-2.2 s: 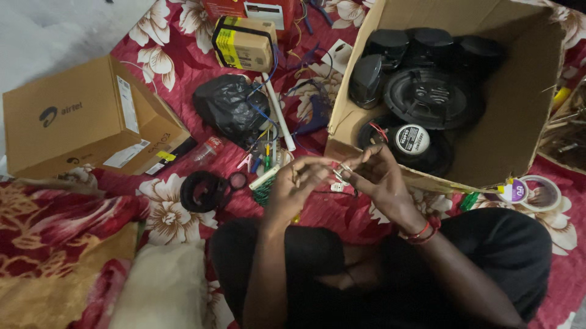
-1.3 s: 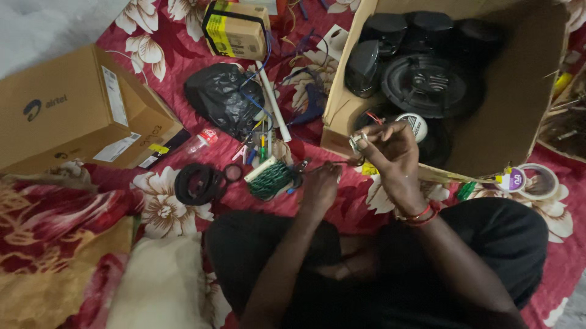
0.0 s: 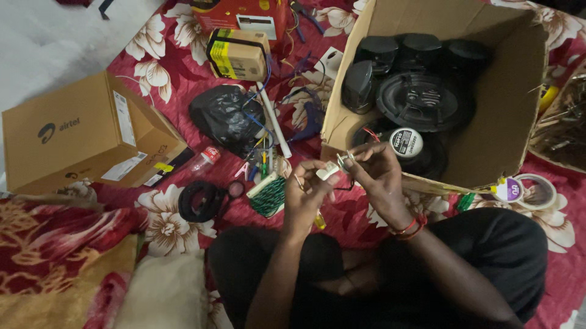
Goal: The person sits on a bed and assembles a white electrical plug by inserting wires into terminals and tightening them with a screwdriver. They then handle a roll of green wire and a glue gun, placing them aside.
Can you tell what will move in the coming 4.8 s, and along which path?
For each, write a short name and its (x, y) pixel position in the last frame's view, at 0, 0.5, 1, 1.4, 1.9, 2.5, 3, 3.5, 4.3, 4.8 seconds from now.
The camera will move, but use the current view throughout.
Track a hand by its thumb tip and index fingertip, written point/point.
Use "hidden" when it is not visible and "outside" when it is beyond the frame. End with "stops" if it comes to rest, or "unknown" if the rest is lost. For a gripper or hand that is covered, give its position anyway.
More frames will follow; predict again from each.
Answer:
white two-pin plug body: (345, 161) (347, 161) (347, 162) (346, 164) (343, 167) (343, 168) (338, 172) (339, 169) (335, 170) (331, 175)
white plug cover: (327, 171) (334, 171) (340, 173) (343, 175) (341, 175) (341, 176) (339, 178) (338, 172) (333, 173) (333, 181)
right hand: (350, 164)/(365, 156) (349, 166)/(353, 147) (350, 165)/(349, 149) (351, 166)/(357, 153) (348, 172)/(349, 164) (349, 172)/(357, 161) (348, 175)/(345, 170) (349, 181)/(358, 162) (346, 183)/(357, 163) (343, 181)/(355, 155)

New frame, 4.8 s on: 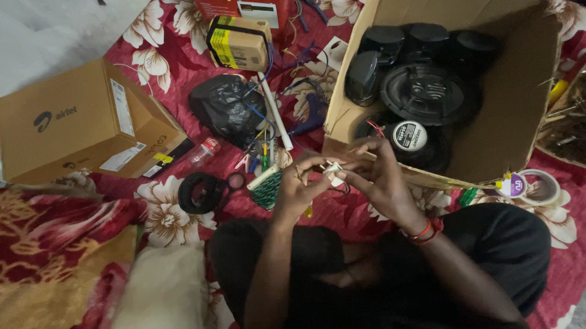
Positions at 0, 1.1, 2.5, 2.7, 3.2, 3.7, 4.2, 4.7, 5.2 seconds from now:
white two-pin plug body: (332, 170) (328, 164) (337, 175) (337, 176) (335, 173) (340, 172) (340, 177) (340, 190) (339, 178)
white plug cover: (334, 175) (328, 165) (339, 176) (338, 177) (337, 173) (343, 173) (342, 178) (340, 192) (340, 178)
left hand: (329, 177)/(332, 162) (320, 167)/(322, 155) (321, 177)/(322, 164) (322, 176)/(324, 165) (330, 183)/(324, 159) (333, 188)/(327, 161) (333, 189)/(330, 165) (336, 194)/(336, 176) (337, 186)/(329, 170)
right hand: (344, 175)/(357, 149) (334, 182)/(347, 171) (344, 182)/(341, 167) (342, 183)/(338, 169) (341, 181)/(338, 165) (343, 186)/(343, 162) (349, 188)/(340, 167) (349, 193)/(337, 181) (352, 182)/(340, 170)

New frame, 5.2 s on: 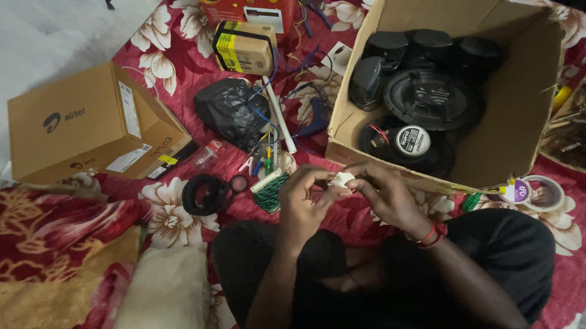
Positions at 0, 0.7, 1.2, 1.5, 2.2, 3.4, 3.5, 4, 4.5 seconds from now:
white two-pin plug body: (342, 180) (343, 175) (344, 174) (344, 173) (343, 179) (345, 169) (346, 168) (352, 169) (351, 182)
white plug cover: (343, 180) (344, 176) (346, 175) (345, 174) (344, 180) (347, 169) (348, 168) (354, 168) (352, 182)
left hand: (340, 187)/(332, 172) (325, 174)/(326, 166) (321, 178)/(326, 171) (326, 171)/(325, 168) (342, 189)/(336, 167) (331, 168)/(333, 161) (332, 167)/(331, 162) (343, 175)/(336, 157) (338, 182)/(340, 173)
right hand: (355, 184)/(343, 172) (348, 179)/(340, 174) (347, 178)/(340, 174) (348, 178)/(341, 172) (355, 181)/(348, 167) (348, 173)/(347, 163) (349, 174)/(346, 163) (355, 172)/(352, 163) (361, 185)/(352, 175)

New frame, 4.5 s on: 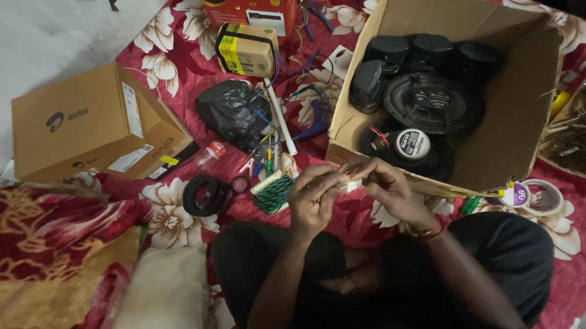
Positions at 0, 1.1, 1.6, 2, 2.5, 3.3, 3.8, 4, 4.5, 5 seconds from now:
white two-pin plug body: (353, 185) (343, 176) (343, 177) (343, 175) (342, 174) (347, 178) (349, 185) (348, 191) (342, 199) (340, 202)
white plug cover: (353, 185) (346, 176) (345, 177) (344, 174) (344, 174) (348, 178) (351, 184) (349, 190) (345, 197) (343, 200)
left hand: (339, 184)/(342, 176) (341, 182)/(342, 164) (342, 184)/(338, 166) (339, 180)/(336, 166) (338, 181)/(336, 166) (339, 185)/(337, 173) (325, 161)/(321, 158) (324, 169)/(329, 162) (327, 172)/(327, 171) (348, 171)/(331, 166)
right hand: (362, 187)/(354, 178) (350, 177)/(347, 170) (348, 183)/(349, 172) (352, 184)/(351, 161) (352, 177)/(347, 170) (348, 189)/(350, 175) (348, 192)/(349, 182) (348, 199)/(343, 187) (344, 209)/(341, 194) (341, 211)/(341, 199)

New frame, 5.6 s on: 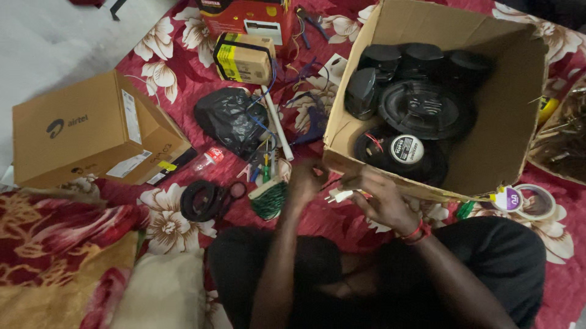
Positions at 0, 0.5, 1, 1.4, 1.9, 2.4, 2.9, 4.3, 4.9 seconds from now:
white plug cover: (343, 195) (340, 204) (336, 204) (332, 201) (335, 201) (339, 194) stops
left hand: (326, 173)/(324, 167) (332, 194)/(331, 187) (329, 200)/(329, 194) (327, 196)/(324, 192) (331, 196)/(326, 192) (332, 193)/(333, 187) (310, 189)/(310, 184) (323, 179)/(325, 174) (332, 188)/(332, 182)
right hand: (352, 196)/(341, 186) (349, 211)/(349, 203) (348, 206)/(342, 202) (346, 207)/(343, 200) (345, 205)/(342, 200) (353, 203)/(345, 196) (353, 197)/(352, 192) (349, 201)/(342, 190) (350, 199)/(345, 186)

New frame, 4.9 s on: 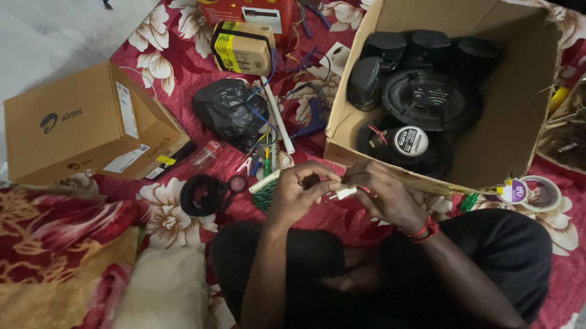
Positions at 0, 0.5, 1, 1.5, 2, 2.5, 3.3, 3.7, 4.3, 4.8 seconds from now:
left hand: (336, 184)/(336, 179) (338, 184)/(338, 179) (339, 189)/(339, 182) (339, 187)/(338, 182) (339, 190)/(338, 185) (331, 186)/(337, 182) (329, 186)/(338, 177) (329, 188)/(338, 181) (319, 196)/(336, 185) (330, 188)/(341, 183)

